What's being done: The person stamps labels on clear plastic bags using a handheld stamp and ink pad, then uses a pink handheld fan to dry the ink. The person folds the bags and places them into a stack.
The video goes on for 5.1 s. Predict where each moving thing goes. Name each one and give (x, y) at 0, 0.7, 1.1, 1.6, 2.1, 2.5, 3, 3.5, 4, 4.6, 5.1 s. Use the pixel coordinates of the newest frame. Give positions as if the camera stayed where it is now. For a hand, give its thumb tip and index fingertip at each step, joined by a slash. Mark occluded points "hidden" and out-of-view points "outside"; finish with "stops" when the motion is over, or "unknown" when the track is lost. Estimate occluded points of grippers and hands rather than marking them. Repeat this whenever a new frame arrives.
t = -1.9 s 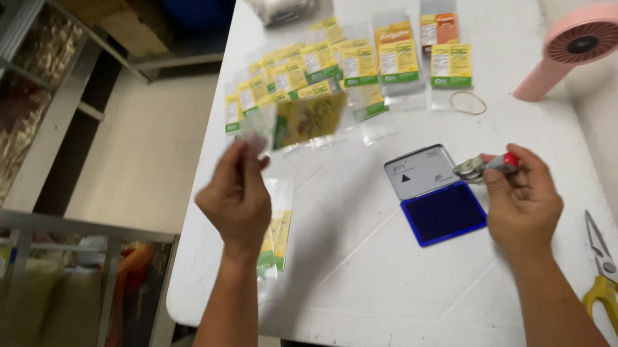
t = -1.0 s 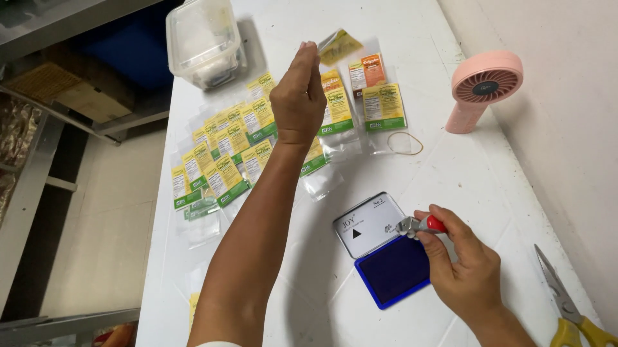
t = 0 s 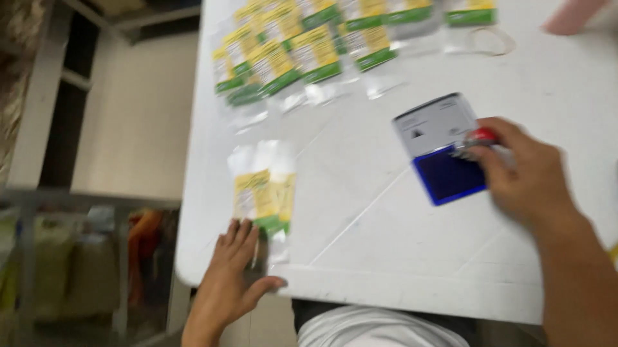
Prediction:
red-topped hand stamp: (475, 142) (459, 152) (456, 157) (387, 153) (345, 155) (344, 156) (345, 156) (432, 114) (481, 122) (506, 116) (481, 138)
clear bag with yellow-green label: (254, 198) (215, 214) (350, 151) (358, 146) (354, 146) (354, 147) (355, 145) (356, 149) outside (507, 1) (504, 13)
clear bag with yellow-green label: hidden (243, 215) (243, 215) (243, 215) (243, 215) (243, 215) (243, 215) (243, 215) (243, 215) (243, 215) (258, 215)
left hand: (281, 282)/(257, 227) (216, 261)/(209, 246) (350, 216)/(360, 193) (361, 213)/(367, 193) (362, 213)/(366, 195) (362, 213)/(366, 196) (362, 213)/(366, 194) (349, 219)/(363, 196) (292, 14)/outside (491, 67)/(505, 35) (267, 203)/(271, 182)
right hand: (477, 150)/(481, 125) (464, 160)/(467, 134) (463, 161)/(462, 142) (395, 158)/(390, 134) (350, 157)/(339, 140) (350, 157)/(338, 141) (348, 159)/(339, 142) (434, 116)/(442, 89) (485, 130)/(502, 100) (502, 125)/(520, 95) (485, 146)/(488, 122)

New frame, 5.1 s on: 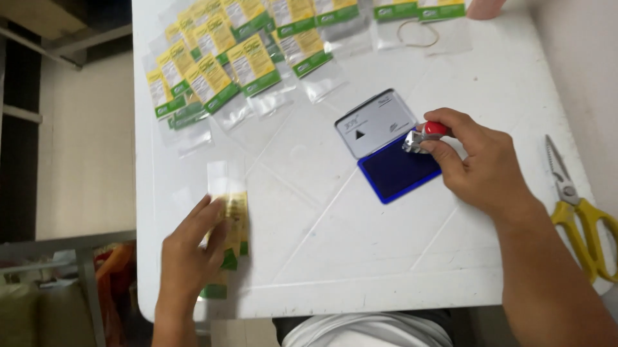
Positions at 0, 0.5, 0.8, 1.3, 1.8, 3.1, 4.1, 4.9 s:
red-topped hand stamp: (425, 136) (444, 133) (427, 141) (412, 149) (408, 147) (291, 167) (291, 169) (406, 105)
clear bag with yellow-green label: (222, 236) (216, 244) (228, 260) (224, 234) (182, 205) (314, 151) (314, 150) (310, 158)
left hand: (224, 226)/(224, 205) (240, 331)/(209, 268) (242, 328)/(230, 295) (209, 282)/(223, 270) (157, 268)/(137, 265) (325, 211)/(330, 191) (324, 213)/(330, 191) (307, 211)/(318, 199)
right hand: (430, 144)/(429, 119) (446, 132)/(448, 111) (432, 143)/(431, 121) (421, 156)/(415, 133) (417, 156)/(411, 133) (296, 166)/(282, 151) (296, 170)/(282, 154) (410, 108)/(419, 78)

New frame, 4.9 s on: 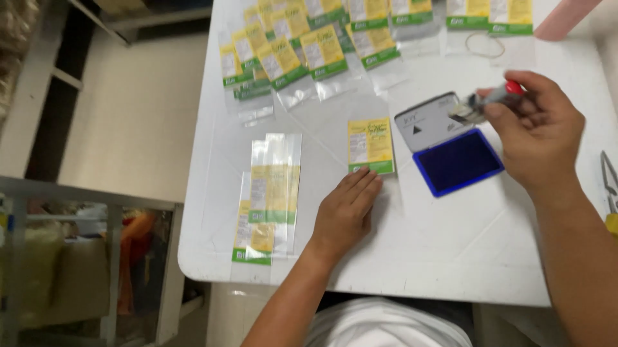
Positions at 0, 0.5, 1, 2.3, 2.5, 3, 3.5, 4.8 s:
red-topped hand stamp: (486, 101) (522, 98) (569, 87) (477, 150) (476, 147) (474, 142) (418, 151) (356, 155)
clear bag with yellow-green label: (371, 147) outside (481, 8) (487, 48) stops
clear bag with yellow-green label: (269, 194) (269, 194) (269, 194) (274, 205) (283, 224) (308, 172) (367, 149) (362, 148)
left hand: (364, 194)/(379, 181) outside (496, 27)/(515, 7) (297, 294)/(276, 240) (288, 295)/(286, 267) (302, 227)/(325, 209) (379, 202)/(387, 187) (383, 203)/(384, 186)
right hand: (489, 105)/(504, 78) (521, 103)/(549, 76) (574, 93)/(601, 70) (482, 158)/(480, 134) (480, 156)/(478, 134) (481, 150)/(482, 128) (426, 157)/(426, 135) (361, 158)/(352, 143)

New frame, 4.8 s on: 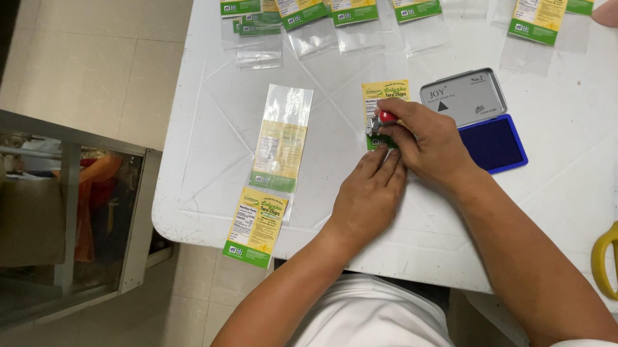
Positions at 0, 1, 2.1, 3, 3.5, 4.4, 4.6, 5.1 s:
red-topped hand stamp: (381, 121) (558, 77) (600, 81) (520, 136) (515, 134) (475, 124) (426, 118) (388, 116)
clear bag with yellow-green label: (386, 114) (392, 115) outside stops
clear bag with yellow-green label: (255, 227) (255, 227) hidden (272, 229) (273, 218) (388, 120) (386, 122) (387, 115)
left hand: (399, 179)/(403, 161) (396, 178)/(408, 163) (442, 44)/(443, 18) (257, 289)/(288, 239) (259, 271)/(268, 252) (395, 173)/(409, 164) (395, 170)/(406, 164) (399, 178)/(409, 163)
right hand: (386, 126)/(380, 105) (553, 84)/(592, 45) (597, 90)/outside (527, 145)/(530, 120) (519, 145)/(523, 118) (478, 133)/(490, 104) (430, 123)/(432, 102) (394, 120)/(388, 98)

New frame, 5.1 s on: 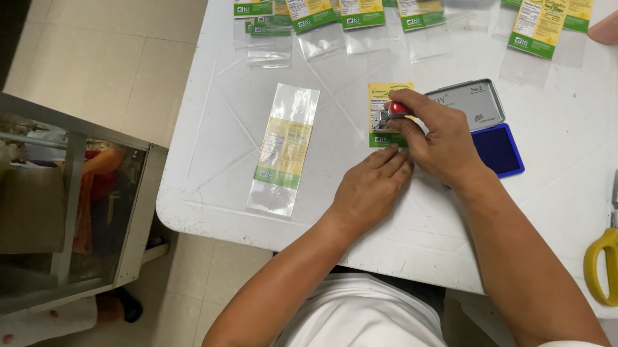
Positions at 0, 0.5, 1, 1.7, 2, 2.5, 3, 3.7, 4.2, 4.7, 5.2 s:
red-topped hand stamp: (391, 115) (387, 117) (386, 119) (563, 95) (564, 107) (552, 110) (528, 131) (504, 138) (519, 134) (510, 138) (491, 125)
clear bag with yellow-green label: (390, 114) (390, 113) (390, 113) (401, 100) outside (328, 27) stops
clear bag with yellow-green label: (283, 152) (283, 152) (283, 152) (283, 152) (283, 152) (283, 152) (283, 152) (293, 191) (292, 89) (370, 113) (386, 110)
left hand: (399, 176)/(409, 163) (399, 175)/(410, 162) (401, 173)/(408, 164) (354, 156)/(385, 132) outside (329, 79)/(351, 52) (296, 238)/(289, 185) (284, 255)/(292, 230) (293, 192)/(283, 164) (373, 167)/(382, 156) (371, 166)/(386, 160)
right hand: (396, 119)/(391, 97) (391, 120)/(387, 99) (388, 125)/(383, 103) (558, 104)/(601, 70) (563, 111)/(605, 87) (551, 115)/(584, 90) (534, 138)/(547, 110) (511, 147)/(512, 123) (525, 144)/(532, 120) (514, 150)/(521, 124) (492, 132)/(510, 109)

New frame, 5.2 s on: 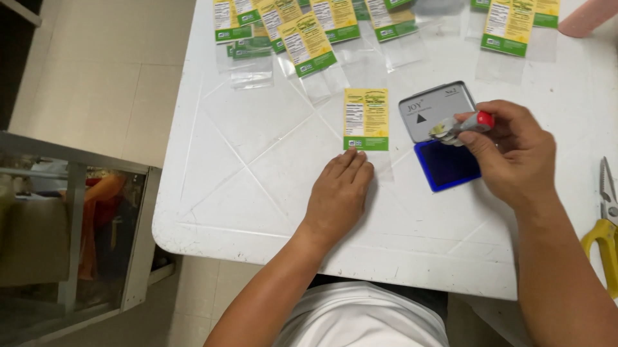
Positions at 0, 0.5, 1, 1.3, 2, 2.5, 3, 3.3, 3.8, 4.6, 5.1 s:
red-topped hand stamp: (462, 127) (372, 117) (359, 123) (358, 123) (360, 125) (480, 77) (490, 99) (474, 109) (471, 111) (469, 109) (476, 108)
clear bag with yellow-green label: (366, 120) (361, 122) (360, 121) (361, 120) (364, 118) (373, 121) (387, 119) (384, 126) (375, 130) (203, 159) (215, 157)
left hand: (353, 175)/(367, 168) (369, 180)/(372, 169) (366, 180)/(372, 168) (367, 180)/(372, 168) (369, 181)/(374, 167) (366, 181)/(375, 170) (368, 180)/(378, 171) (354, 181)/(371, 170) (335, 174)/(351, 170) (192, 224)/(205, 205) (262, 184)/(276, 169)
right hand: (464, 134)/(477, 111) (378, 123)/(373, 99) (367, 126)/(358, 107) (366, 127)/(357, 108) (360, 130)/(354, 111) (478, 83)/(500, 51) (494, 99)/(515, 80) (489, 104)/(497, 90) (512, 96)/(513, 86) (511, 96)/(513, 86) (522, 94)/(520, 81)

